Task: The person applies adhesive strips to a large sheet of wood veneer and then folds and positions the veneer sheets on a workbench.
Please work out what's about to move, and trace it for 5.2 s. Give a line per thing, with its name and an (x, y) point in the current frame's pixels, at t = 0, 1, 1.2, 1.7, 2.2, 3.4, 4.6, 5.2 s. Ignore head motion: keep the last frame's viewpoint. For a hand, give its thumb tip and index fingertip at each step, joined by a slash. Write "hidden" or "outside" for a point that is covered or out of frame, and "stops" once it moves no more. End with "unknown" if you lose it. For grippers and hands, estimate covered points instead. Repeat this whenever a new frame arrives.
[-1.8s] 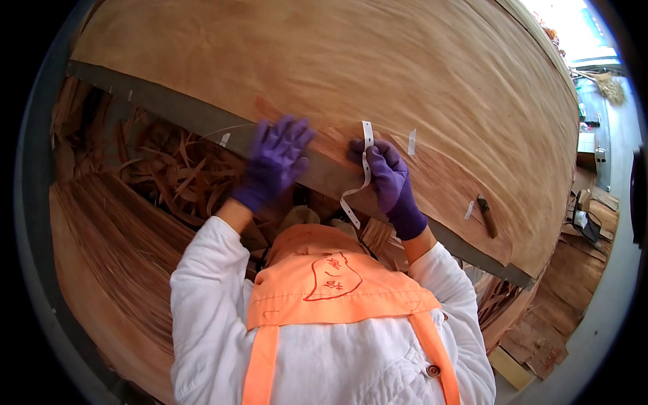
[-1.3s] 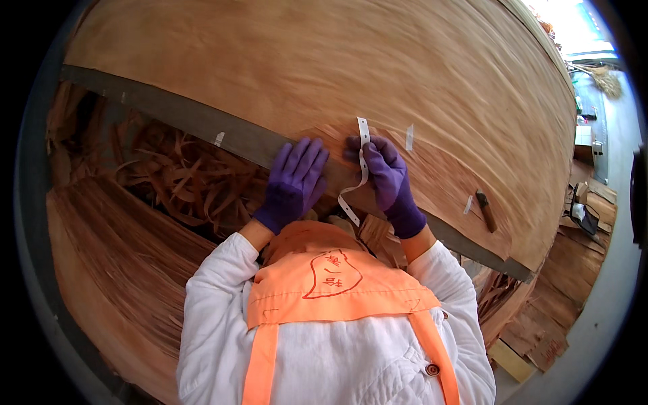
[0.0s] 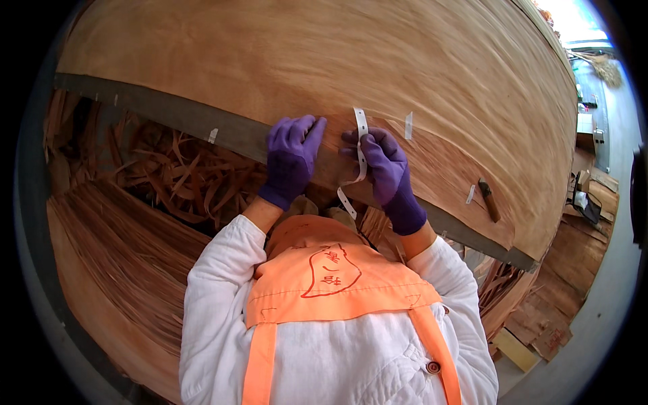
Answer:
white perforated tape strip: (361, 150) (334, 146) (334, 151) (344, 154) (364, 199) (354, 155) (495, 267) (505, 240)
left hand: (315, 137)/(323, 119) (318, 132)/(328, 110) (316, 139)/(329, 118) (313, 138)/(328, 115) (283, 119)/(287, 102) (287, 147)/(300, 126) (492, 244)/(502, 242) (500, 236)/(513, 236)
right hand: (367, 139)/(356, 135) (340, 145)/(333, 153) (340, 152)/(328, 153) (353, 159)/(351, 166) (383, 219)/(378, 216) (356, 155)/(354, 160) (502, 267)/(500, 259) (506, 240)/(512, 234)

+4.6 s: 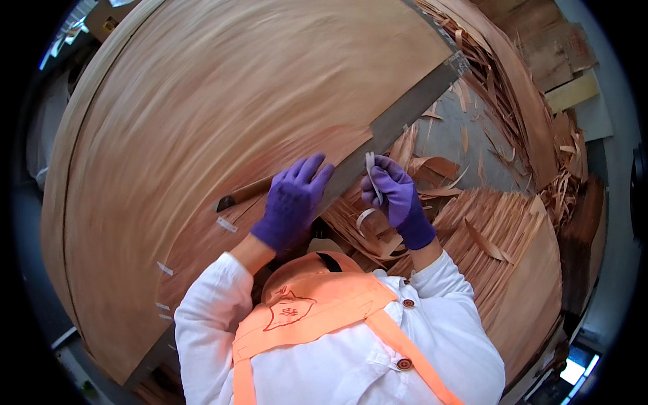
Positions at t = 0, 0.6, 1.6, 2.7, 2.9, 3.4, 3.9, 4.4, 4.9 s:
white perforated tape strip: (374, 180) (357, 133) (406, 154) (291, 148) (337, 123) (347, 206) (282, 193) (292, 193) (301, 193)
wooden-handled knife: (246, 192) (246, 192) (246, 192) (246, 192) (246, 192) (231, 165) (179, 179) stops
left hand: (321, 188)/(328, 168) (341, 147)/(351, 123) (348, 149)/(362, 128) (292, 171)/(284, 157) (290, 169)/(284, 152) (224, 173)/(226, 155) (260, 216)/(261, 200) (271, 206)/(272, 180) (282, 203)/(287, 181)
right hand: (379, 169)/(370, 163) (360, 130)/(366, 108) (410, 162)/(411, 166) (299, 150)/(303, 145) (340, 125)/(340, 124) (346, 190)/(339, 182) (283, 191)/(281, 172) (285, 175)/(298, 159) (306, 200)/(313, 194)

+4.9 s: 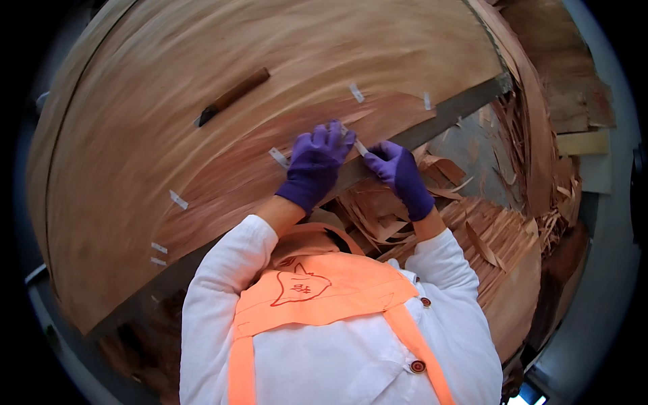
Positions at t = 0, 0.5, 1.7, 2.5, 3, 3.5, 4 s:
white perforated tape strip: (360, 148) (358, 170) (340, 105) hidden hidden hidden hidden
left hand: (337, 153)/(350, 132) (316, 161)/(325, 137) (270, 158)/(275, 131) (267, 179)/(266, 159) (271, 177)/(270, 156) (303, 182)/(303, 157) (182, 210)/(162, 195)
right hand: (366, 155)/(370, 153) (366, 176)/(360, 173) (341, 108)/(340, 102) (296, 141)/(310, 132) (305, 140)/(331, 130) (311, 120)/(314, 104) (251, 88)/(241, 86)

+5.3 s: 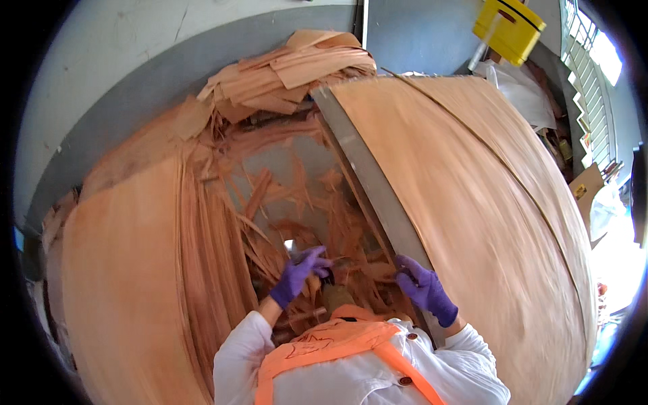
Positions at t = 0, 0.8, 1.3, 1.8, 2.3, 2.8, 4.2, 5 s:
wooden-handled knife: (297, 258) (223, 128) (269, 76) (352, 65) (425, 66) (465, 74) (511, 70) (500, 79)
large wood veneer sheet: (491, 228) (491, 228) (491, 228) (491, 228) (491, 228) (491, 228) (506, 69) (511, 82)
long thin bamboo stick: (511, 172) (511, 172) (511, 172) (492, 115) (507, 136) (522, 130) (485, 100) (453, 72)
left hand: (316, 254)/(326, 250) (230, 131)/(231, 134) (273, 79)/(270, 84) (310, 81)/(306, 83) (425, 68)/(428, 71) (465, 77)/(466, 82) (513, 75)/(513, 80) (501, 84)/(500, 86)
right hand: (404, 275)/(402, 256) (365, 92)/(367, 93) (419, 88)/(421, 95) (430, 120)/(426, 131) (409, 122)/(408, 131) (416, 95)/(413, 95) (421, 64)/(419, 66) (445, 66)/(444, 67)

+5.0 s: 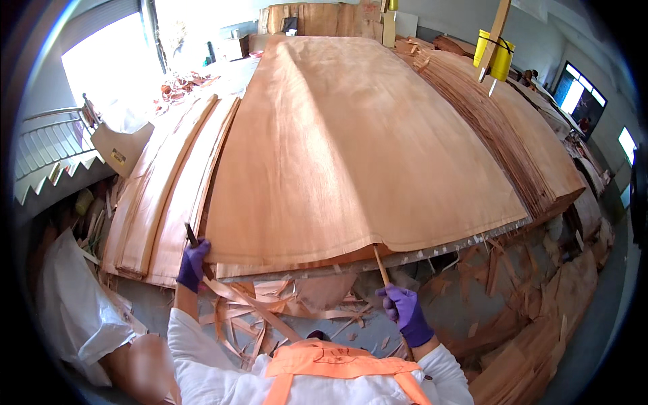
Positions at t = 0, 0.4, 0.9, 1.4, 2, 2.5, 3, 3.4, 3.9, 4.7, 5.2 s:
wooden-handled knife: (196, 248) (256, 251) (386, 218) (499, 182) (542, 167) (548, 164) (549, 182) (538, 205) (551, 194) stops
large wood veneer sheet: (334, 132) (369, 124) (429, 124) (513, 133) (543, 131) (547, 132) (542, 153) (541, 154) (539, 143) (539, 144) (539, 159)
long thin bamboo stick: (381, 263) (451, 228) (512, 201) (567, 191) (589, 181) (588, 175) (581, 185) (578, 190) (578, 183) (579, 187) hidden
left hand: (204, 243)/(207, 246) (269, 246)/(269, 248) (397, 212)/(391, 213) (503, 180)/(500, 183) (546, 167)/(544, 169) (551, 163)/(549, 165) (550, 180)/(548, 180) (538, 204)/(535, 200) (550, 195)/(549, 188) stops
right hand: (390, 288)/(380, 295) (450, 239)/(440, 248) (511, 194)/(506, 199) (566, 187)/(562, 190) (590, 179)/(585, 179) (589, 173)/(585, 173) (580, 183)/(578, 184) (576, 187)/(575, 189) stops

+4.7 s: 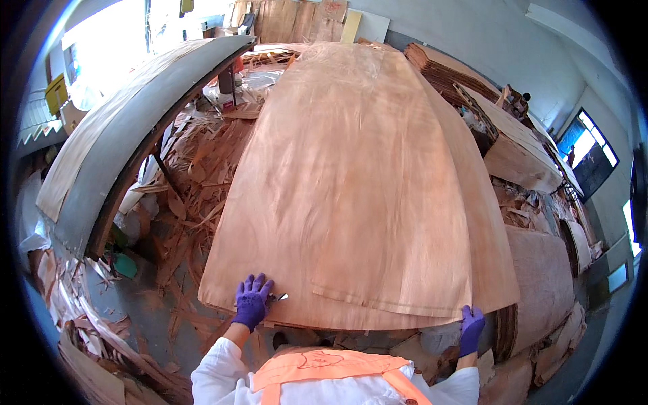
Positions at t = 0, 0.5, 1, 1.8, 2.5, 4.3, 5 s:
wooden-handled knife: (270, 298) (283, 292) (280, 295) (305, 314) (328, 331) (239, 342) (132, 283)
large wood veneer sheet: (354, 172) (358, 203) (353, 213) (367, 219) (368, 175) (348, 161) (348, 161)
long thin bamboo stick: (471, 309) hidden hidden (469, 312) (449, 318) (430, 241) (199, 158)
left hand: (269, 299)/(271, 283) (277, 291)/(279, 274) (277, 294)/(278, 275) (334, 325)/(348, 315) (332, 325)/(347, 317) (243, 340)/(248, 322) (138, 285)/(143, 276)
right hand: (466, 306)/(466, 306) (472, 301)/(474, 297) (477, 298)/(477, 295) (462, 312)/(463, 312) (446, 322)/(442, 328) (427, 273)/(428, 261) (195, 219)/(194, 217)

